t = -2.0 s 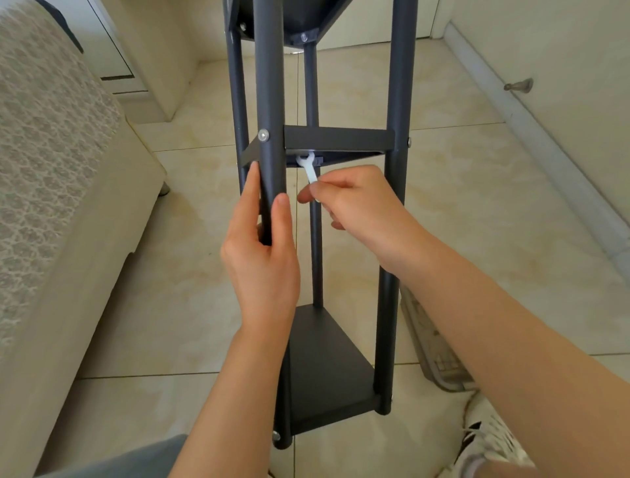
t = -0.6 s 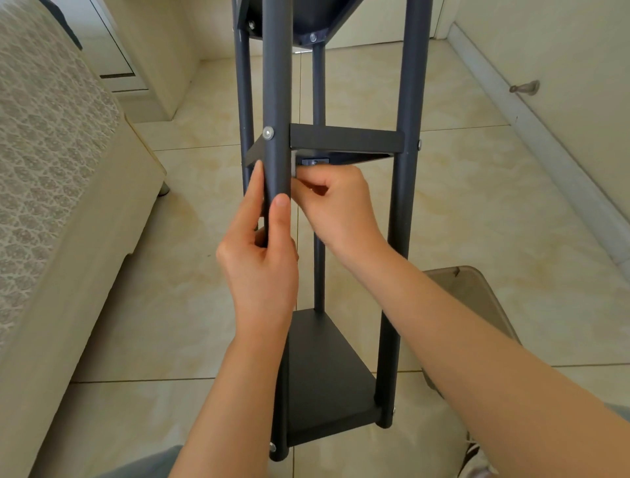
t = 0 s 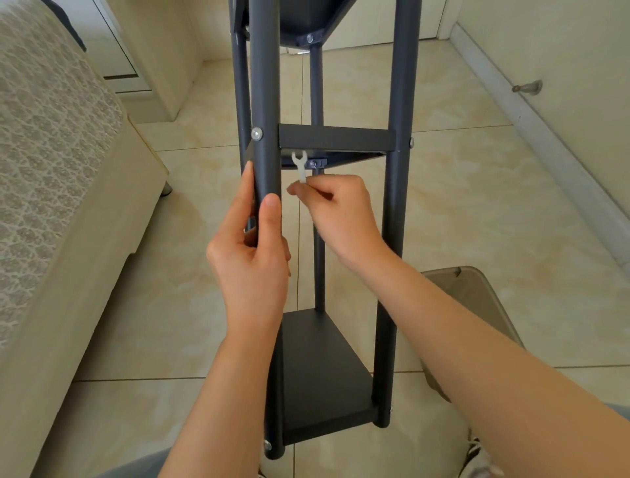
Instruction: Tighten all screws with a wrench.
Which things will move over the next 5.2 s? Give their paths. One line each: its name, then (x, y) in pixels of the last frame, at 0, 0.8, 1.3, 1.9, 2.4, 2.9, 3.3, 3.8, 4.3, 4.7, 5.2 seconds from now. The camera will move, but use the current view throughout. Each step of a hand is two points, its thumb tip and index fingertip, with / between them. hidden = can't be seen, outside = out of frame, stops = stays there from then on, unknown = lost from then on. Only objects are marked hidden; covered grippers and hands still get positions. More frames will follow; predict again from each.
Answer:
black three-tier metal rack: (325, 140) (324, 141) (323, 143) (336, 143) (346, 146) (342, 143) (326, 142) (327, 161) (309, 174) (308, 178) (303, 181)
small silver wrench: (301, 169) (285, 163) (279, 163) (299, 167) (305, 164) (294, 160) (276, 160) (403, 169) (389, 101) (376, 109) (369, 120)
left hand: (266, 195)/(246, 159) (265, 199)/(242, 161) (264, 201)/(240, 162) (282, 201)/(255, 160) (288, 200)/(263, 157) (277, 198)/(256, 160) (257, 196)/(236, 161) (276, 220)/(235, 179) (245, 234)/(217, 205) (235, 228)/(211, 208) (232, 227)/(219, 212)
right hand: (297, 184)/(290, 199) (281, 168)/(283, 197) (275, 169)/(270, 190) (296, 175)/(293, 202) (300, 167)/(293, 193) (290, 168)/(285, 190) (272, 168)/(266, 188) (390, 190)/(373, 200) (380, 132)/(366, 145) (370, 143)/(356, 160) (364, 151)/(351, 168)

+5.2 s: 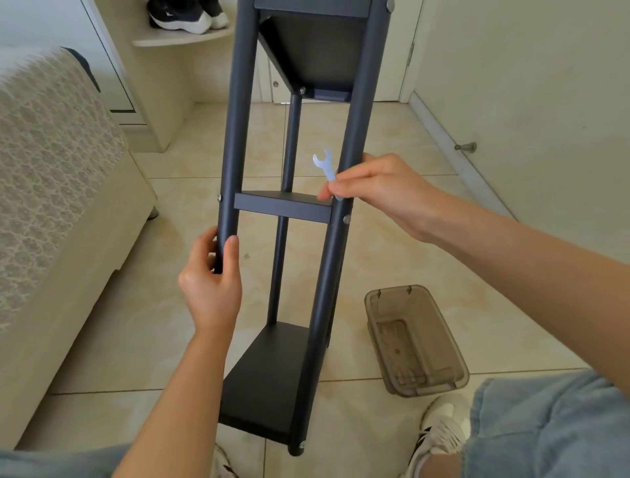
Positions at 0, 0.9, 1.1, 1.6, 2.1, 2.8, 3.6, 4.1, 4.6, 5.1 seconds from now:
black three-tier metal rack: (283, 205) (281, 206) (280, 205) (280, 193) (277, 186) (272, 187) (274, 189) (276, 198) (280, 202) (295, 202)
small silver wrench: (327, 169) (286, 164) (277, 157) (279, 146) (291, 214) (260, 201) (250, 200) (247, 211) (240, 220) (267, 214)
left hand: (229, 237)/(217, 227) (298, 259)/(279, 232) (295, 254)/(274, 226) (286, 235)/(252, 196) (268, 224)/(238, 187) (246, 225)/(218, 188) (234, 228)/(211, 193) (233, 237)/(209, 206) (237, 237)/(213, 204) (251, 235)/(229, 201)
right hand: (325, 187)/(315, 197) (279, 178)/(269, 182) (270, 167)/(259, 174) (278, 163)/(266, 172) (292, 222)/(280, 234) (262, 210)/(249, 220) (256, 206)/(244, 219) (253, 218)/(243, 232) (235, 218)/(233, 233) (264, 223)/(256, 230)

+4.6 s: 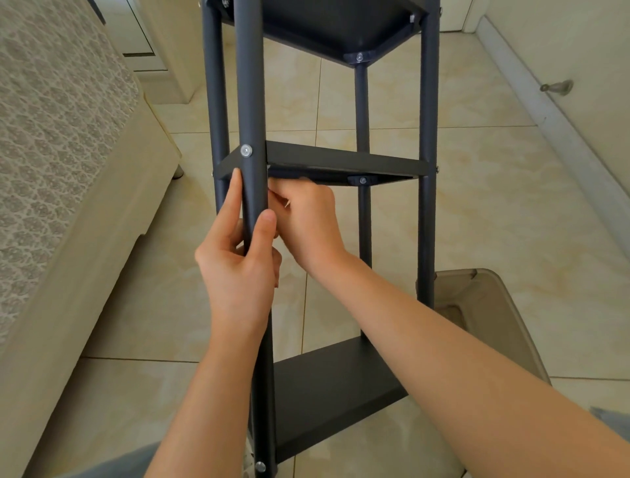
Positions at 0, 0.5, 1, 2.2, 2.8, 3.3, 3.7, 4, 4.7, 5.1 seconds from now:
black three-tier metal rack: (325, 162) (347, 163) (360, 163) (357, 170) (358, 167) (357, 171) (360, 171) (362, 178) (362, 200) (328, 207)
small silver wrench: (270, 185) (305, 178) (306, 178) (304, 185) (294, 180) (285, 179) (302, 187) (398, 200) (480, 144) (444, 143)
left hand: (265, 211)/(231, 164) (284, 210)/(253, 161) (285, 217)/(259, 168) (280, 220)/(252, 172) (275, 220)/(248, 173) (278, 220)/(251, 172) (281, 220)/(253, 172) (284, 225)/(253, 179) (269, 248)/(234, 206) (212, 247)/(181, 211)
right hand: (262, 183)/(261, 203) (301, 190)/(290, 200) (306, 186)/(302, 210) (308, 199)/(292, 211) (297, 188)/(286, 208) (285, 182)/(280, 190) (298, 202)/(295, 207) (396, 216)/(386, 227) (469, 160)/(457, 164) (440, 159)/(424, 171)

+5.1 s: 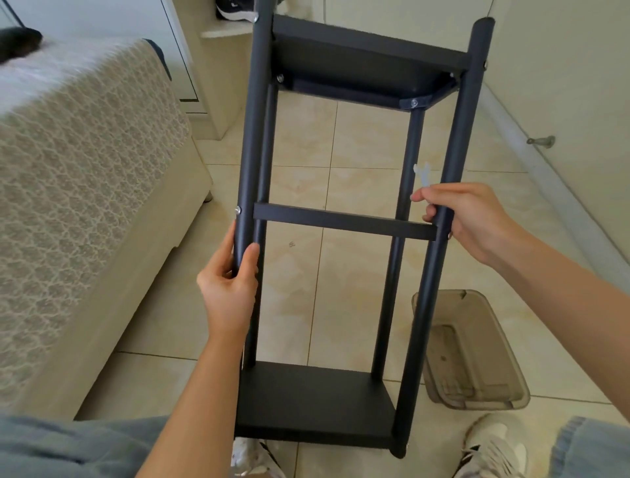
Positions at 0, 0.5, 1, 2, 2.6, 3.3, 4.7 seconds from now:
black three-tier metal rack: (340, 221) (329, 213) (349, 211) (358, 196) (342, 195) (348, 197) (352, 196)
small silver wrench: (424, 179) (401, 133) (360, 125) (317, 136) (335, 213) (318, 214) (324, 213)
left hand: (253, 245)/(234, 217) (241, 241)/(239, 229) (301, 233)/(280, 191) (348, 252)/(317, 209) (311, 247)/(279, 215) (313, 242)/(283, 211) (300, 243)/(284, 214)
right hand: (422, 191)/(411, 198) (396, 154)/(381, 157) (360, 142)/(343, 137) (323, 149)/(308, 156) (339, 224)/(338, 241) (318, 223)/(309, 228) (326, 220)/(314, 225)

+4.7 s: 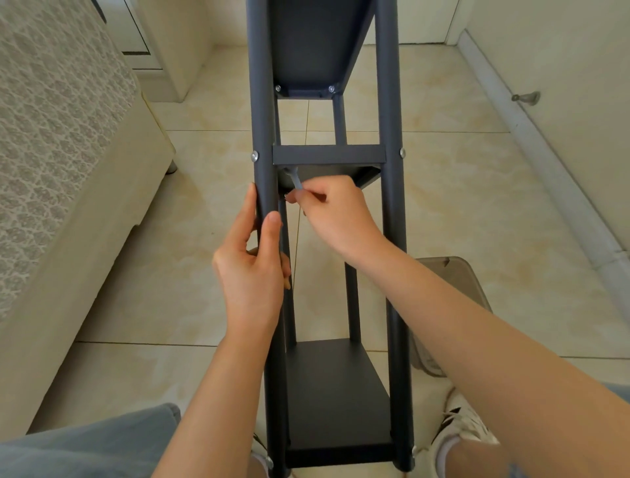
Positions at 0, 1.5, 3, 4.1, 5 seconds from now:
black three-tier metal rack: (327, 158) (344, 161) (355, 161) (371, 169) (359, 157)
small silver wrench: (295, 180) (303, 178) (303, 174) (450, 121) (433, 32)
left hand: (268, 216)/(246, 182) (282, 217)/(263, 183) (288, 217)/(271, 182) (300, 224)/(284, 186) (291, 218)/(264, 173)
right hand: (298, 188)/(285, 194) (300, 187)/(296, 203) (295, 182)/(293, 202) (440, 149)/(434, 165) (416, 63)/(403, 78)

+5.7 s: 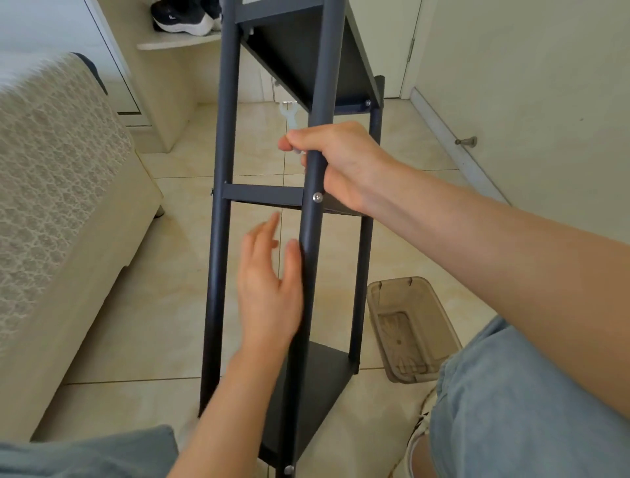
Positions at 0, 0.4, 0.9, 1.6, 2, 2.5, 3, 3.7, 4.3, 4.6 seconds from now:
black three-tier metal rack: (293, 197) (301, 202) (299, 208) (311, 203) (307, 200) (310, 198) stops
small silver wrench: (291, 121) (282, 122) (273, 129) (359, 188) (320, 226) (310, 218) (303, 214) (295, 214) (289, 214) (295, 213)
left hand: (287, 239)/(274, 212) (316, 255)/(292, 221) (303, 266)/(271, 226) (312, 259)/(278, 220) (304, 252)/(273, 216) (303, 248)/(271, 213) (298, 249)/(269, 215) (287, 245)/(264, 210) (284, 241)/(263, 207) (282, 239)/(260, 207)
right hand: (285, 147)/(281, 154) (276, 147)/(269, 154) (273, 150)/(264, 161) (359, 200)/(345, 212) (320, 236)/(307, 244) (312, 226)/(304, 242) (301, 218)/(297, 233) (277, 218)/(275, 226) (284, 224)/(279, 241) (292, 224)/(283, 230)

